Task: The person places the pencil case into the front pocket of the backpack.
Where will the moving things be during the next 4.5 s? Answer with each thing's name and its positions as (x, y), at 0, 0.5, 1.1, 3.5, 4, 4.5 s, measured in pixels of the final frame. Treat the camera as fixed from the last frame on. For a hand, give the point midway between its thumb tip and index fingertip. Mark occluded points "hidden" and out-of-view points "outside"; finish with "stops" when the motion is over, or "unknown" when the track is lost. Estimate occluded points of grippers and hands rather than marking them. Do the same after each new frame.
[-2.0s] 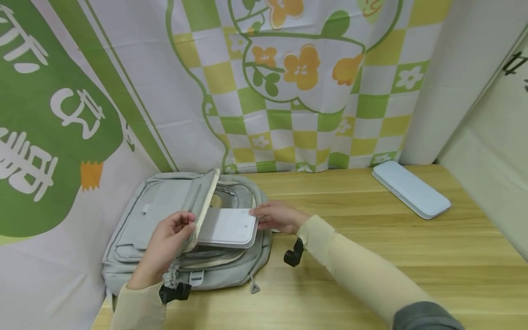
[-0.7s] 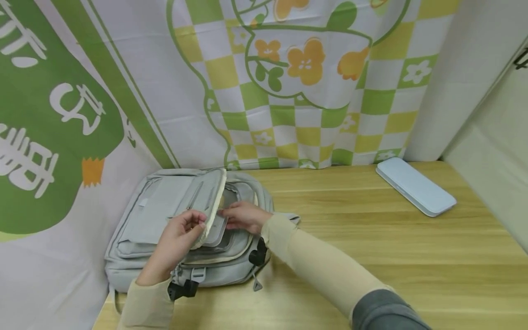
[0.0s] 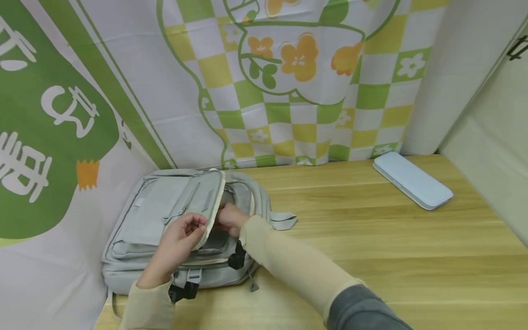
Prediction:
right hand: (211, 216) (211, 218) (243, 203) unknown

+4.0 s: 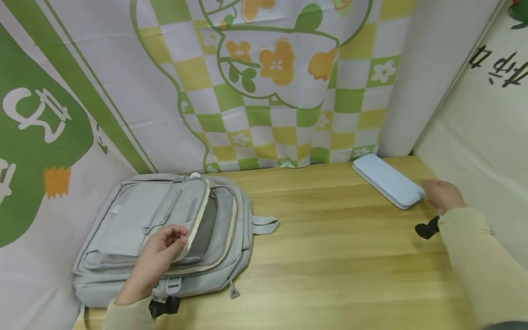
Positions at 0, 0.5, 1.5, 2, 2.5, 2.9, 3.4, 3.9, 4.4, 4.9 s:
light blue pencil case: (388, 181) (386, 180) hidden hidden (372, 181) (337, 180) (311, 181) (274, 198) (239, 205) (225, 204)
left hand: (192, 234) (192, 235) (192, 235) (193, 235) (193, 235) (194, 235) (193, 235) (184, 228) stops

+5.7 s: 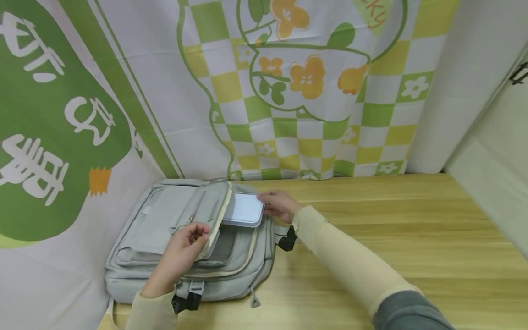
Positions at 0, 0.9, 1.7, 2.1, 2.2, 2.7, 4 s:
left hand: (214, 233) (221, 228) (225, 230) stops
right hand: (263, 198) (262, 203) (240, 201) (234, 202) (236, 202) (281, 204) unknown

